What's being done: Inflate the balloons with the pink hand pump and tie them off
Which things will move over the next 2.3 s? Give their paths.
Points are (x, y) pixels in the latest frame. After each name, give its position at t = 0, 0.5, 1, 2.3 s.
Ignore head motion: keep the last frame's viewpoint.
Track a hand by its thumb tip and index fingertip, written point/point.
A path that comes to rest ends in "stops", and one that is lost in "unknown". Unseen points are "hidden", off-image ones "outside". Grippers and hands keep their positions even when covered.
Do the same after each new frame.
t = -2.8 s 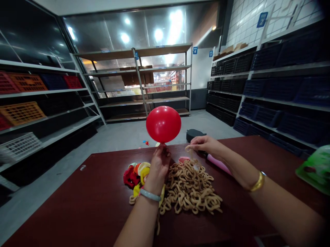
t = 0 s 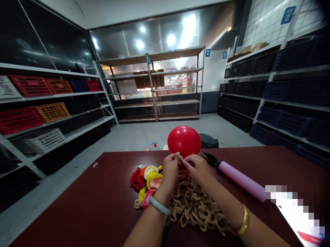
red balloon: (184, 142) (187, 137) (183, 139) (184, 134)
tan elastic band: (179, 156) (185, 162) (189, 161) (190, 160)
left hand: (181, 154)/(181, 159) (186, 158)/(188, 159) (188, 159)/(191, 162) (192, 159)/(194, 158)
right hand: (183, 162)/(183, 164) (188, 160)/(187, 160) (190, 158)/(191, 161) (195, 158)/(194, 159)

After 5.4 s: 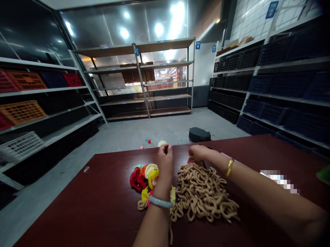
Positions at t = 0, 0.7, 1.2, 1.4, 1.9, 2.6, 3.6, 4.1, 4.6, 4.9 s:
pink balloon: hidden (193, 150) (186, 145) (163, 149) (159, 151) (171, 150) (162, 158) (144, 152) (143, 151) (152, 152)
pink hand pump: (257, 168) (257, 168) (247, 172) (234, 164) (214, 164) (229, 161) (226, 170) (222, 168) stops
left hand: (171, 146)/(171, 147) (193, 156)/(191, 151) (181, 148)/(183, 146) (170, 146)/(170, 142) (164, 145)/(165, 145) (179, 147)/(179, 147) (172, 146)/(174, 154) (159, 143)/(161, 154) (161, 144)/(162, 154) (171, 145)/(173, 157)

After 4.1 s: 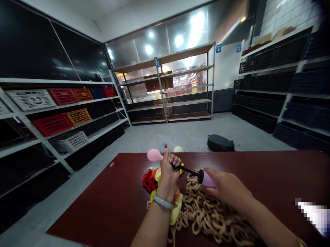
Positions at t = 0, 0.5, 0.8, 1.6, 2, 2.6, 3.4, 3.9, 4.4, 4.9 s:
pink balloon: (154, 155) (154, 155) (161, 156) (160, 158) (135, 154) (159, 160) (148, 156) (148, 152) (151, 155) (137, 154)
pink hand pump: (212, 180) (214, 182) (208, 182) (213, 181) (219, 178) (215, 181) (217, 177) (215, 176) (220, 178) (219, 176)
left hand: (168, 148)/(170, 159) (170, 149)/(171, 160) (179, 151)/(180, 164) (180, 154)/(183, 165) (157, 147)/(157, 158) (182, 155)/(184, 167) (171, 150)/(172, 161) (170, 149)/(170, 160) (174, 151)/(176, 162) (162, 148)/(163, 159)
right hand: (206, 186)/(204, 174) (209, 187)/(207, 175) (201, 187)/(200, 174) (201, 184)/(200, 169) (209, 181)/(208, 167) (202, 182)/(203, 168) (206, 180)/(208, 165) (204, 180)/(205, 165) (206, 180)/(208, 165) (207, 179)/(208, 164)

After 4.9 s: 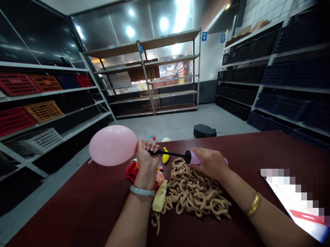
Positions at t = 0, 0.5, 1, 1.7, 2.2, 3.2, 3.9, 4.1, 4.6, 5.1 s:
pink balloon: (113, 145) (137, 149) (117, 144) (138, 146) (103, 149) (101, 146) (133, 145) (110, 145) (118, 148) (128, 148)
left hand: (144, 137)/(146, 149) (163, 143)/(168, 155) (149, 138)/(150, 150) (167, 143)/(170, 155) (137, 137)/(139, 148) (139, 137)/(139, 147) (162, 141)/(165, 152) (145, 138)/(145, 148) (153, 140)/(154, 151) (159, 142)/(162, 153)

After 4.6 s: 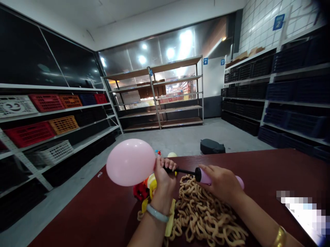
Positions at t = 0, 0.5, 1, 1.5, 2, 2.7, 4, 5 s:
pink balloon: (131, 162) (139, 161) (123, 163) (146, 162) (118, 162) (127, 162) (134, 162) (194, 148)
pink hand pump: (211, 178) (206, 180) (214, 176) (208, 178) (212, 178) (209, 179) (217, 177) (251, 201)
left hand: (162, 155)/(163, 165) (168, 156)/(171, 168) (152, 153)/(155, 164) (174, 158)/(178, 169) (150, 152)/(152, 162) (157, 154)/(160, 165) (161, 155)/(165, 160) (206, 181)/(203, 181)
right hand: (200, 181)/(200, 165) (195, 184)/(196, 168) (202, 180)/(201, 165) (198, 183)/(197, 167) (202, 181)/(202, 165) (199, 183)/(199, 167) (206, 175)/(201, 163) (197, 181)/(192, 173)

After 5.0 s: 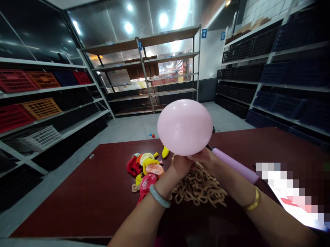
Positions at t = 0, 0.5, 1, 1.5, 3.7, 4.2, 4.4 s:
pink balloon: (185, 127) (198, 119) (175, 113) (174, 112) (178, 114) (180, 114) (183, 119)
tan elastic band: hidden hidden hidden hidden (174, 147) (172, 140) (173, 141)
left hand: (195, 156)/(192, 157) (195, 150)/(195, 153) (180, 143)/(181, 146) (170, 137)/(169, 141) (181, 144)/(178, 142) (176, 139)/(175, 143) unknown
right hand: (187, 156)/(182, 150) (195, 144)/(193, 145) (180, 135)/(180, 137) (178, 148)/(178, 148) (177, 140)/(174, 144) (179, 142)/(181, 145) (178, 145)/(178, 147)

